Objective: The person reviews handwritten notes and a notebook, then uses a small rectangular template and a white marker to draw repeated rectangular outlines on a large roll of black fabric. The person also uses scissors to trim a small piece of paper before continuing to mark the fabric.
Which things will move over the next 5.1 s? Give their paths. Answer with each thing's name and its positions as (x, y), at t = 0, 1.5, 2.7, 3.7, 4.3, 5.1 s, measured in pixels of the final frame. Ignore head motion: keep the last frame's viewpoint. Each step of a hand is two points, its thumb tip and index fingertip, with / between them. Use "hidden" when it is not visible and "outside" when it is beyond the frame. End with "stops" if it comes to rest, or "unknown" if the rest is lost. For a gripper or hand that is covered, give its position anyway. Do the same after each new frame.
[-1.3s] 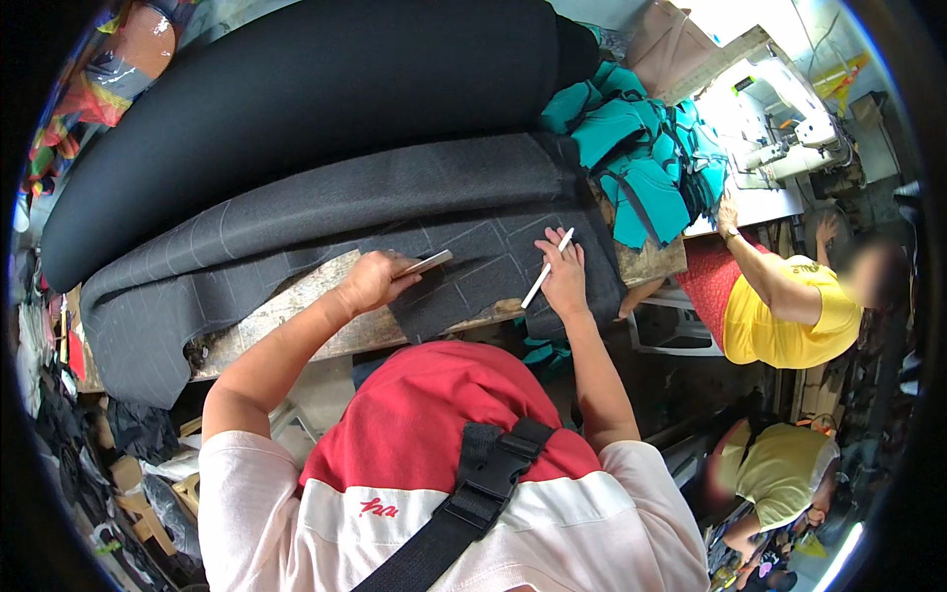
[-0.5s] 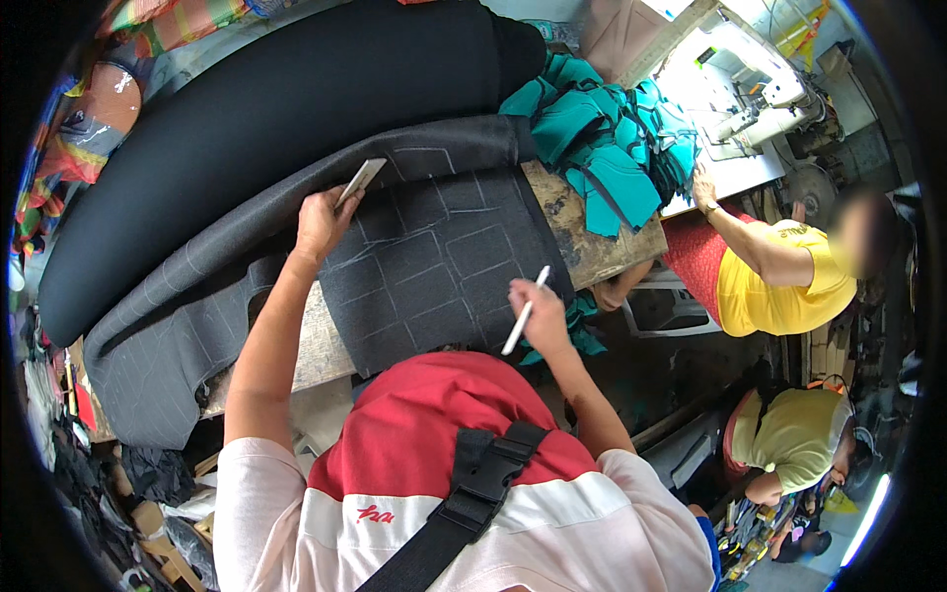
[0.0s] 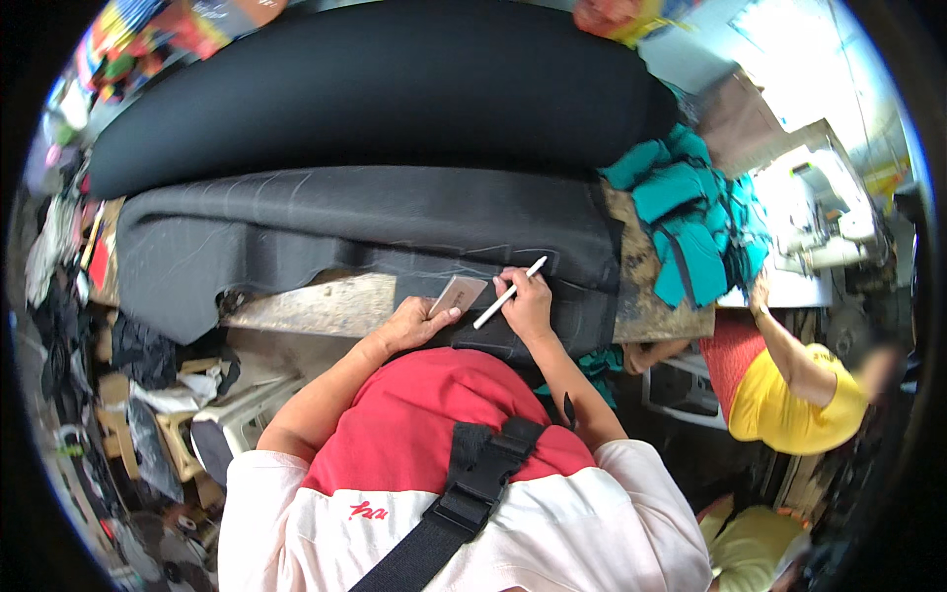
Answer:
white marking pencil: (509, 293) (398, 306) (404, 213) (245, 216) (209, 229) (147, 254)
small rectangular card template: (457, 297) (220, 391) (365, 252) hidden (353, 247) (353, 247)
dark fabric sheet with white outlines: (377, 244) (290, 259) (337, 252) stops
left hand: (453, 311)/(446, 310) (229, 385)/(236, 406) (368, 317)/(365, 276) (238, 208)/(237, 181) (189, 216)/(199, 210) (133, 236)/(137, 236)
right hand: (497, 281)/(505, 274) (376, 301)/(404, 278) (380, 199)/(381, 210) (259, 247)/(265, 226) (212, 246)/(219, 237) (142, 254)/(148, 249)

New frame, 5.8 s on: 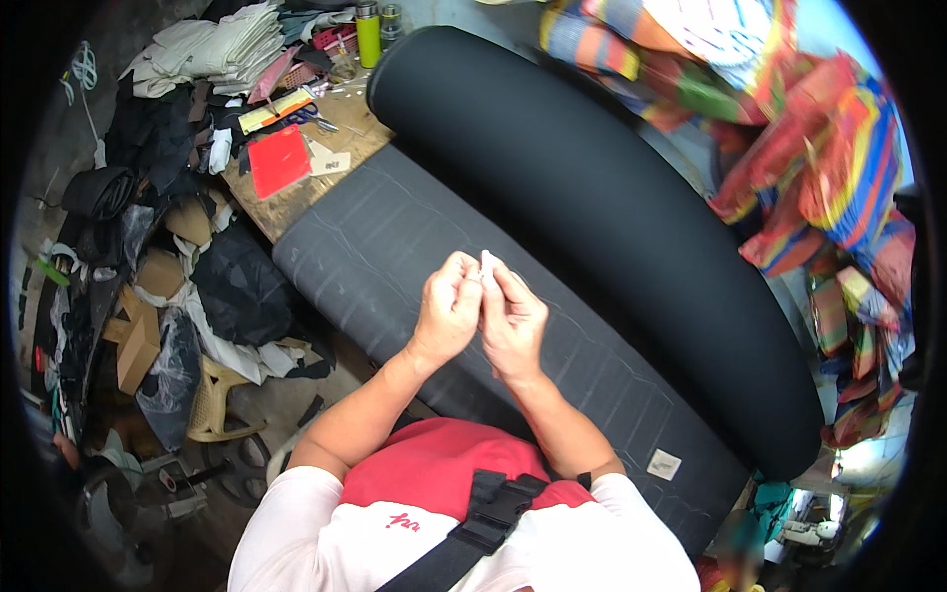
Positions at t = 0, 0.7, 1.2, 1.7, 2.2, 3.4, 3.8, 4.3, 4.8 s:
white marking pencil: (487, 281) (298, 169) (296, 127) (318, 121) (296, 115) (285, 114) (291, 125) (299, 105) (346, 138)
blue-handled scissors: (309, 115) (309, 115) (309, 115) (318, 121) (318, 135) (319, 125) (347, 149) (334, 141) (334, 141)
left hand: (475, 267)/(476, 280) (294, 166)/(301, 165) (295, 134)/(299, 133) (329, 119)/(333, 119) (307, 106)/(318, 108) (282, 106)/(301, 109) (286, 116)/(293, 114) (283, 116)/(286, 107) (334, 132)/(343, 128)
right hand: (483, 277)/(482, 253) (310, 139)/(309, 140) (343, 139)/(349, 137) (323, 92)/(330, 98) (325, 150)/(326, 141) (311, 140)/(320, 153) (338, 155)/(355, 155) (294, 103)/(294, 94) (348, 146)/(349, 132)

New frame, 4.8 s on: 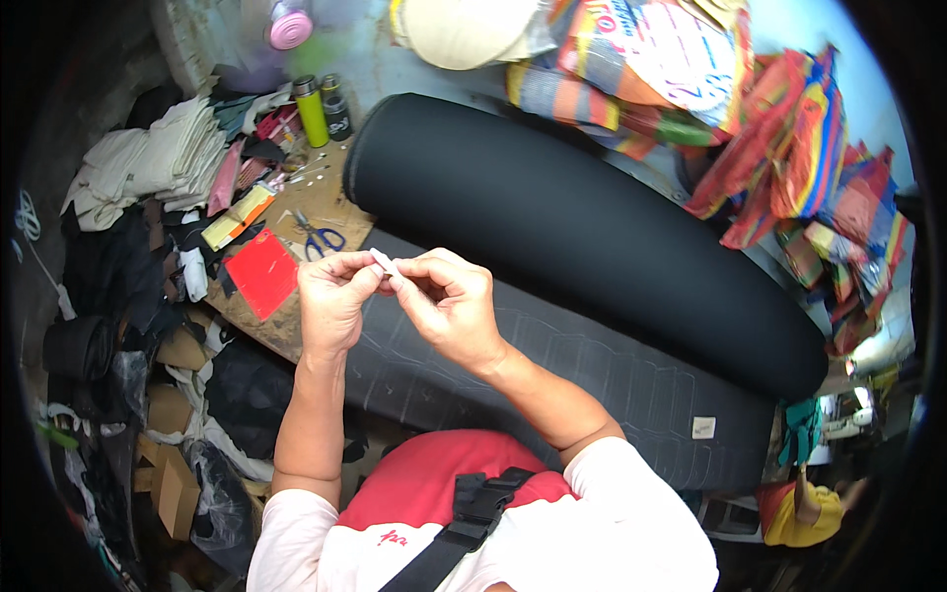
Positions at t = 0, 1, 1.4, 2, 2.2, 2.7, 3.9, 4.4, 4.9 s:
white marking pencil: (391, 269) (692, 392) (647, 376) (520, 309) (490, 294) (486, 342) (556, 330) (545, 301) (524, 282)
left hand: (374, 265)/(380, 257) (686, 383)/(691, 377) (637, 363)/(643, 358) (499, 286)/(504, 288) (471, 274)/(478, 278) (473, 312)/(474, 317) (334, 208)/(330, 213) (269, 194)/(261, 191) (480, 231)/(486, 233)
right hand: (398, 279)/(396, 264) (694, 400)/(698, 393) (647, 384)/(650, 375) (514, 303)/(520, 294) (488, 290)/(490, 282) (479, 308)/(470, 308) (570, 315)/(567, 310) (549, 281)/(555, 274) (523, 261)/(525, 248)

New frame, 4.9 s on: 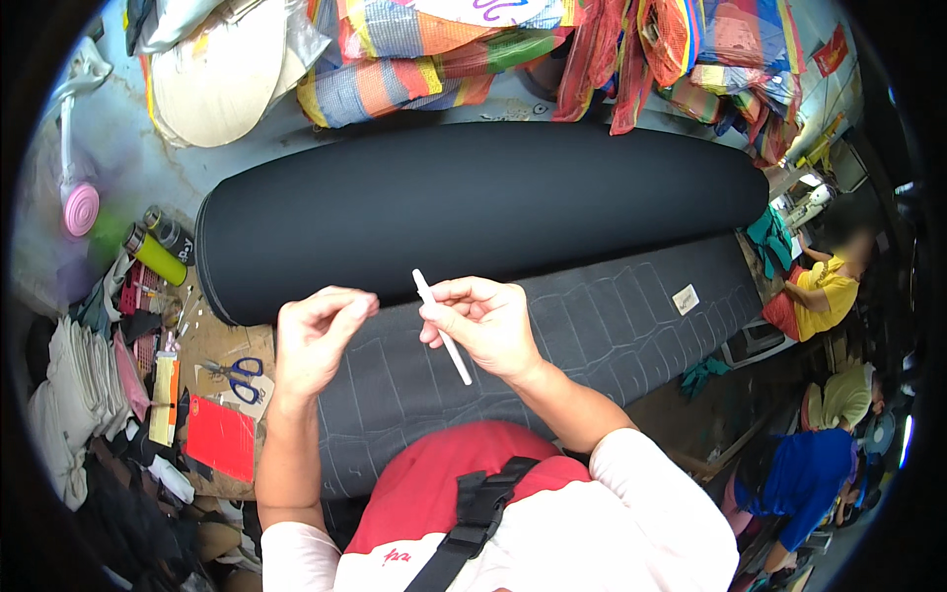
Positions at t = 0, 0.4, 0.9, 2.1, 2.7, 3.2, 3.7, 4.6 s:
white marking pencil: (442, 327) (426, 322) (451, 360) (520, 317) (512, 324) (662, 299) (687, 304) (678, 306)
small rectangular card template: (685, 299) (685, 299) (685, 299) (685, 299) (685, 299) (685, 299) (672, 301) (665, 307)
left hand: (365, 303)/(372, 298) (394, 308)/(401, 294) (406, 316)/(409, 316) (227, 351)/(228, 348) (413, 411)/(400, 395) (479, 406)/(464, 396) (697, 360)/(694, 353) (694, 338)/(673, 322)
right hand: (428, 308)/(421, 290) (417, 327)/(419, 309) (428, 324)/(412, 311) (547, 278)/(544, 273) (537, 319)/(532, 309) (668, 294)/(668, 286) (678, 314)/(678, 287) (671, 317)/(668, 314)

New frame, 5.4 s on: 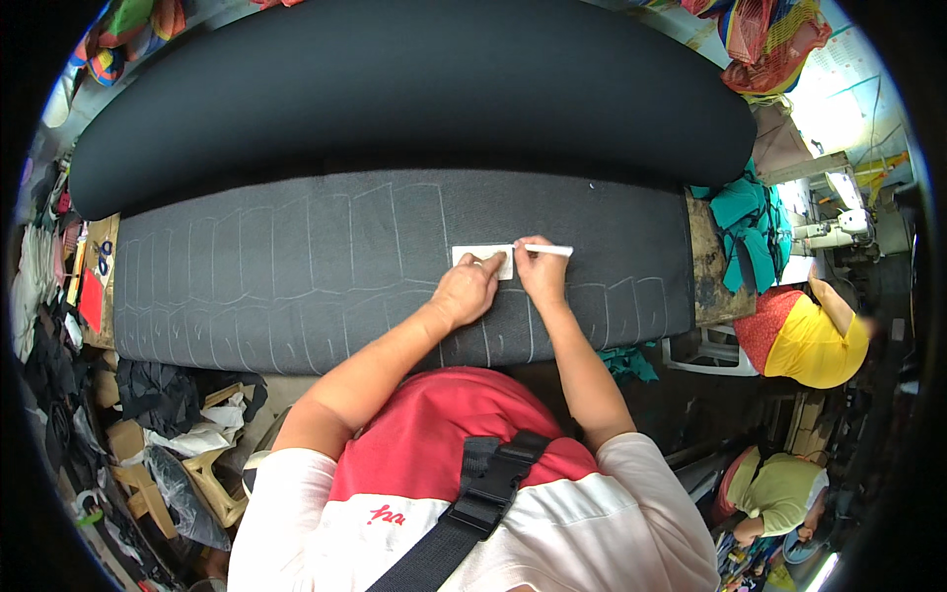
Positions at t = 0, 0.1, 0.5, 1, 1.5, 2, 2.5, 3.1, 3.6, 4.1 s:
white marking pencil: (543, 249) (530, 281) (545, 282) (576, 258) (542, 231) (470, 197) (527, 235) (501, 193) (474, 176) (529, 198)
small rectangular card template: (482, 262) (483, 262) (484, 262) (480, 234) (477, 228) (475, 228) (476, 229) (474, 193) stops
left hand: (492, 279)/(497, 254) (490, 260)/(488, 236) (491, 241)/(479, 224) (505, 281)/(495, 242) (510, 277)/(494, 238) (510, 278)/(494, 245) (509, 279)/(493, 238) (515, 248)/(492, 206) (513, 249)/(489, 212) (501, 230)/(486, 192)
right hand: (517, 244)/(521, 246) (515, 263)/(517, 257) (506, 278)/(506, 281) (543, 239)/(544, 235) (501, 224)/(501, 217) (449, 210)/(449, 207) (511, 222)/(512, 220) (470, 192)/(469, 188) (460, 174)/(460, 174) (512, 203)/(513, 206)

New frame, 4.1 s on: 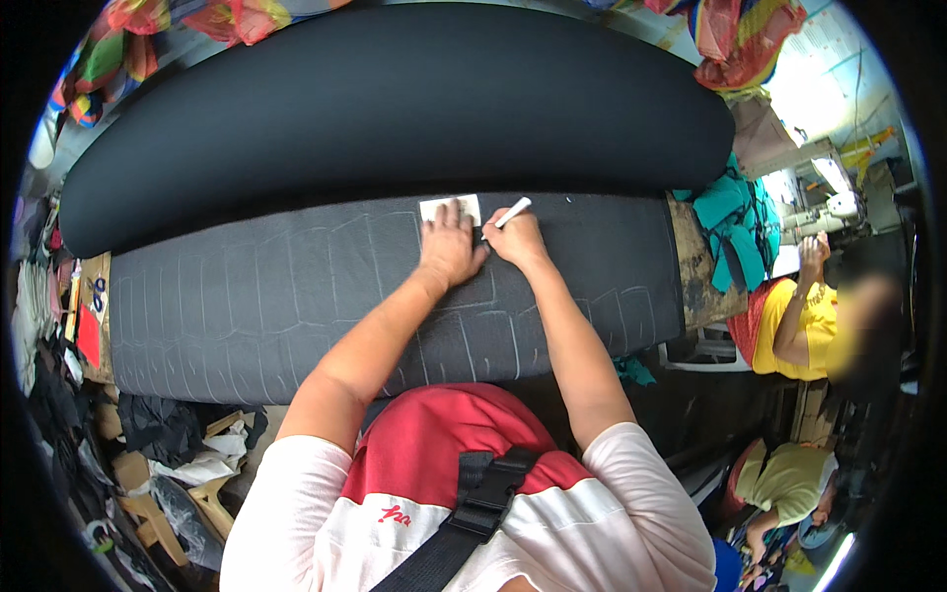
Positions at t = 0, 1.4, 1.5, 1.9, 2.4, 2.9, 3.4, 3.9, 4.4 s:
white marking pencil: (506, 218) (578, 269) (562, 268) (566, 259) (569, 303) (610, 279) (557, 248) (566, 233) (557, 212)
small rectangular card template: (450, 213) (520, 279) (519, 281) (519, 281) (521, 278) (520, 280) (509, 244) (512, 246) (504, 209)
left hand: (480, 251)/(463, 214) (540, 344)/(532, 299) (541, 343)/(532, 299) (541, 339)/(531, 299) (542, 279)/(534, 270) (536, 338)/(529, 298) (532, 302)/(520, 262) (532, 302)/(521, 261) (532, 268)/(515, 223)
right hand: (489, 224)/(491, 226) (552, 262)/(549, 252) (537, 264)/(532, 258) (543, 258)/(544, 257) (535, 300)/(532, 301) (590, 263)/(588, 261) (528, 236)/(525, 233) (548, 225)/(546, 228) (527, 202)/(526, 201)

